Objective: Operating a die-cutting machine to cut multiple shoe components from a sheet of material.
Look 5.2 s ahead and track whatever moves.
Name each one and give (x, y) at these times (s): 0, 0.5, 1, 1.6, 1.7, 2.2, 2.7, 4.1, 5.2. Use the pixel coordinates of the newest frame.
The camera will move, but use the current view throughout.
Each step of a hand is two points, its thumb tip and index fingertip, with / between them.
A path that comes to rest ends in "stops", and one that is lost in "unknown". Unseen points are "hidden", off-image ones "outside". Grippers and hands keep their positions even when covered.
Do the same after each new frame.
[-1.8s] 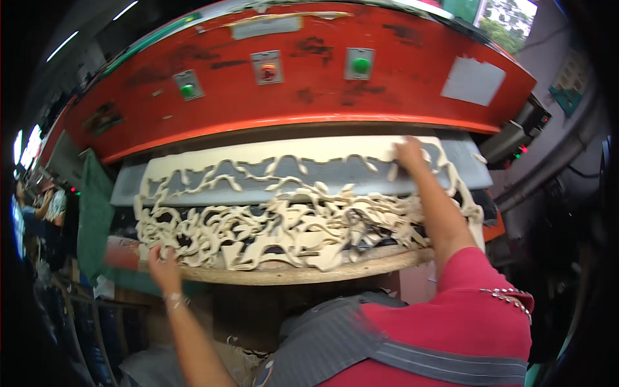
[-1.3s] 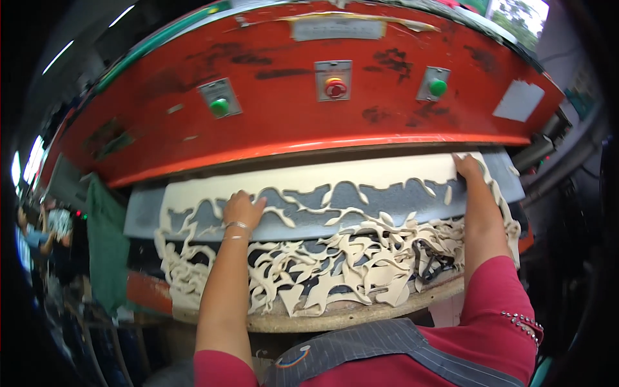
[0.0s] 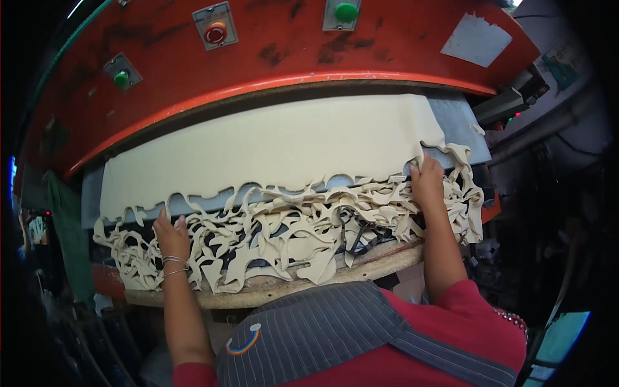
cream material sheet: (280, 150) (228, 146) stops
dark metal cutting die: (368, 230) (367, 228) (129, 212) (149, 161) (127, 176) (114, 193) (116, 198) hidden (99, 207)
sliding press table with grey cutting board: (290, 208) (290, 208) (290, 208) (290, 208) (290, 208) (290, 208) (290, 208) (216, 223) (167, 210)
left hand: (181, 218)/(166, 207) (181, 239)/(178, 218) (121, 206)/(117, 194) (123, 210)/(109, 197) (124, 212)/(105, 199) (121, 216)/(108, 199) (118, 216)/(110, 199) (147, 261)/(146, 261) (101, 223)/(105, 207)
right hand: (411, 166)/(422, 158) (376, 220)/(377, 209) (135, 200)/(133, 193) (151, 150)/(153, 147) (132, 166)/(133, 162) (127, 208)/(123, 191) (126, 210)/(123, 192) (186, 12)/outside (97, 227)/(101, 188)

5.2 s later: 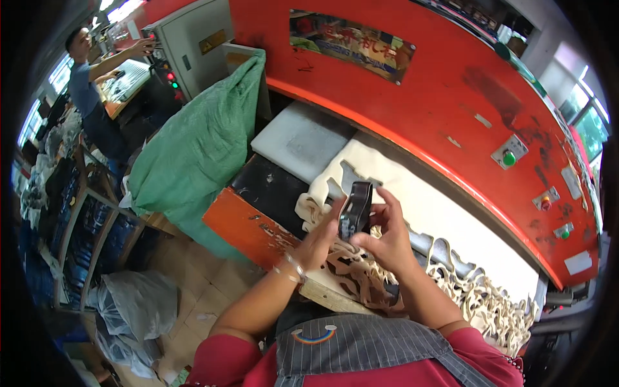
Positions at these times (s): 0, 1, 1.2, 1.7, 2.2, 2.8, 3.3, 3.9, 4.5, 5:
dark metal cutting die: (356, 211) (385, 217) (396, 185) (389, 194) (383, 193) hidden hidden hidden (375, 216) (404, 188)
sliding press table with grey cutting board: (406, 252) (406, 252) (406, 252) (406, 252) (405, 255) (416, 260) (437, 258) (409, 269) (398, 285) (305, 239)
cream cut shoe piece: hidden (268, 214) (277, 198) stops
left hand: (334, 222)/(342, 200) (260, 207)/(254, 204) (286, 186)/(271, 168) (359, 205)/(355, 195) (354, 204)/(347, 199) (354, 200)/(351, 191) (505, 220)/(492, 224) (371, 288)/(362, 288) (352, 325)/(342, 323) (360, 226)/(366, 231)
right hand: (347, 241)/(372, 191) (386, 211)/(400, 202) (394, 183)/(409, 183) (397, 218)/(408, 194) (395, 216)/(404, 194) (420, 254)/(433, 233) (574, 252)/(578, 256) (476, 226)/(484, 208) (391, 232)/(387, 206) (412, 194)/(402, 182)

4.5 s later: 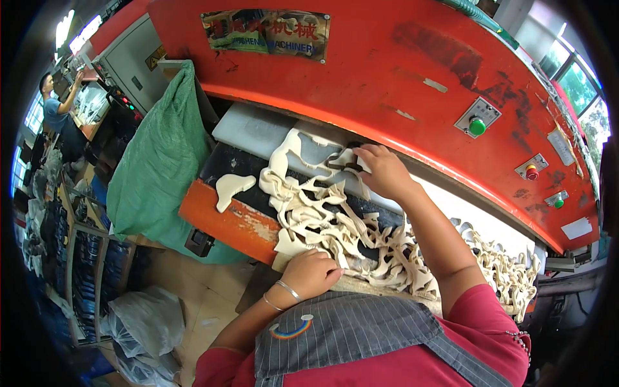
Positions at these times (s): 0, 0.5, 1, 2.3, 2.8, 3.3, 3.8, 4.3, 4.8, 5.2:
dark metal cutting die: (348, 162) (375, 128) (322, 165) (410, 128) (412, 136) (407, 136) (411, 147) (415, 160) (420, 176) (389, 170)
sliding press table with grey cutting board: (377, 227) (278, 197) (278, 197) (278, 197) (278, 197) (414, 189) (438, 214) (420, 212) (402, 207) (393, 223)
cream cut shoe piece: (350, 160) hidden hidden (258, 147) stops
left hand: (340, 270)/(331, 268) (330, 176)/(340, 178) (279, 203)/(303, 195) (327, 122)/(322, 110) (380, 138)/(387, 133) (379, 138)/(382, 133) (509, 166)/(501, 164) (368, 229)/(359, 227) (364, 234)/(356, 234) (354, 264)/(351, 260)
right hand: (366, 175)/(358, 150) (383, 135)/(369, 125) (376, 142)/(370, 120) (412, 124)/(413, 116) (405, 158)/(419, 145) (400, 161)/(418, 134) (574, 217)/(576, 219) (552, 232)/(561, 226) (421, 187)/(433, 159) (390, 190)/(404, 163)

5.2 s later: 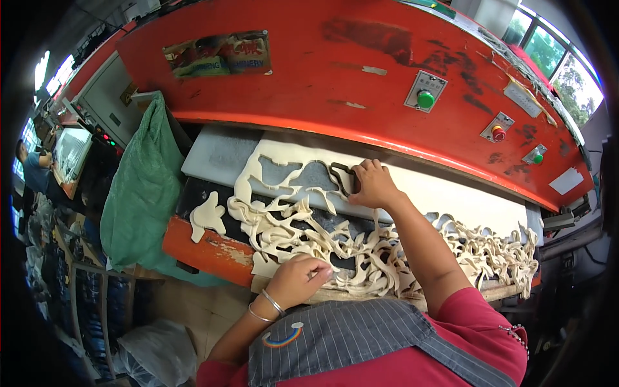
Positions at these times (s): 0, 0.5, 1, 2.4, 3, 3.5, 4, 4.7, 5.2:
dark metal cutting die: (346, 179) (351, 259) (332, 285) (388, 184) hidden hidden (380, 193) (382, 298) (397, 293)
sliding press table with grey cutting board: (363, 227) (360, 223) (360, 223) (384, 226) (429, 233) (391, 259) (387, 242) (397, 234) (397, 234)
cream cut shoe piece: (344, 180) (324, 219) (299, 266) (234, 223) stops
cream cut shoe piece: hidden hidden hidden hidden hidden hidden (378, 193) (385, 239) (388, 271)
left hand: (327, 273)/(324, 271) (341, 271)/(354, 252) (298, 253)/(300, 255) (363, 199)/(355, 197) (426, 147)/(416, 156) (387, 293)/(379, 292) (380, 293)/(371, 295) (366, 275)/(385, 268) (387, 279)/(396, 278)
right hand: (351, 197)/(360, 169) (350, 272)/(358, 232) (314, 275)/(321, 258) (395, 208)/(404, 181) (541, 158)/(555, 154) (399, 316)/(396, 294) (399, 290)/(388, 272) (395, 297)/(382, 296) (391, 285)/(388, 265)

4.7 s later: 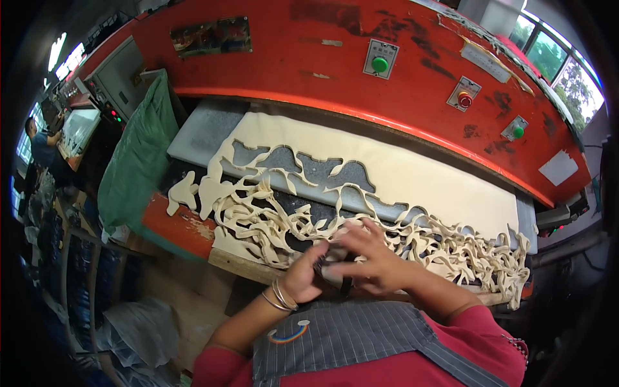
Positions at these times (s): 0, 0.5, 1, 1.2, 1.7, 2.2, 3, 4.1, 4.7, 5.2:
dark metal cutting die: (335, 267) (355, 270) (393, 182) (382, 180) (389, 182) (388, 181) hidden (360, 216) (360, 269) (411, 189)
sliding press table with grey cutting board: (353, 213) (353, 213) (353, 213) (353, 213) (353, 213) (353, 213) (376, 238) (415, 219) stops
cream cut shoe piece: (350, 214) (351, 249) (269, 214) (242, 201) stops
cream cut shoe piece: hidden hidden hidden hidden hidden hidden hidden (373, 223) (335, 245) (300, 217)
left hand: (321, 241)/(345, 241) (346, 251)/(358, 256) (248, 156)/(233, 143) (349, 182)/(344, 172) (363, 195)/(365, 188) (361, 176)/(359, 173) (354, 286)/(344, 286) (356, 239)/(355, 207) (319, 227)/(329, 224) (380, 202)/(379, 189)
right hand: (355, 277)/(331, 260) (351, 262)/(351, 241) (389, 176)/(383, 164) (380, 178)/(378, 161) (390, 207)/(400, 191) (437, 181)/(444, 168) (382, 310)/(383, 285) (361, 246)/(375, 203) (359, 249)/(363, 239) (419, 189)/(424, 190)

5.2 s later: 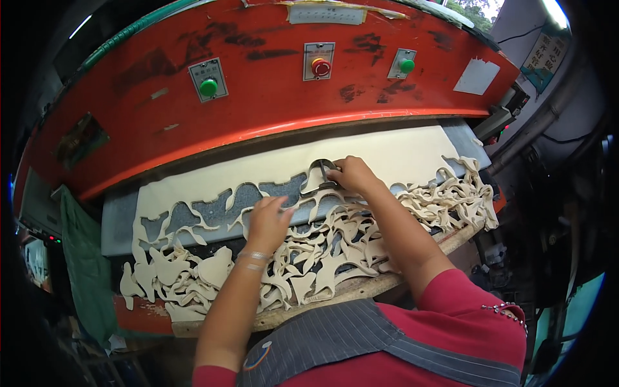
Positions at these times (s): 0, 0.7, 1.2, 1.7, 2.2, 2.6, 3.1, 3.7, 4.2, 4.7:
dark metal cutting die: (321, 178) (327, 180) hidden hidden (324, 185) (329, 201) (317, 313) (321, 314) (344, 229) (364, 192)
sliding press table with grey cutting board: (305, 227) (312, 222) (315, 232) (268, 255) (253, 243) (318, 239) stops
cream cut shoe piece: hidden hidden hidden hidden hidden hidden (317, 306) (300, 324) (236, 285) (230, 298)
left hand: (290, 210)/(284, 198) (306, 204)/(298, 197) (230, 141)/(227, 154) (327, 302)/(319, 287) (330, 298)/(320, 289) (321, 297)/(321, 293) (301, 302)/(323, 284) (341, 349)/(311, 303) (222, 287)/(228, 284) (334, 208)/(327, 198)
right hand: (328, 175)/(336, 172) (338, 195)/(340, 166) (412, 80)/(436, 69) (343, 300)/(329, 277) (349, 218)/(333, 199) (350, 200)/(332, 194) (340, 298)/(329, 268) (311, 327)/(302, 318) (358, 230)/(353, 223) (366, 208)/(363, 182)

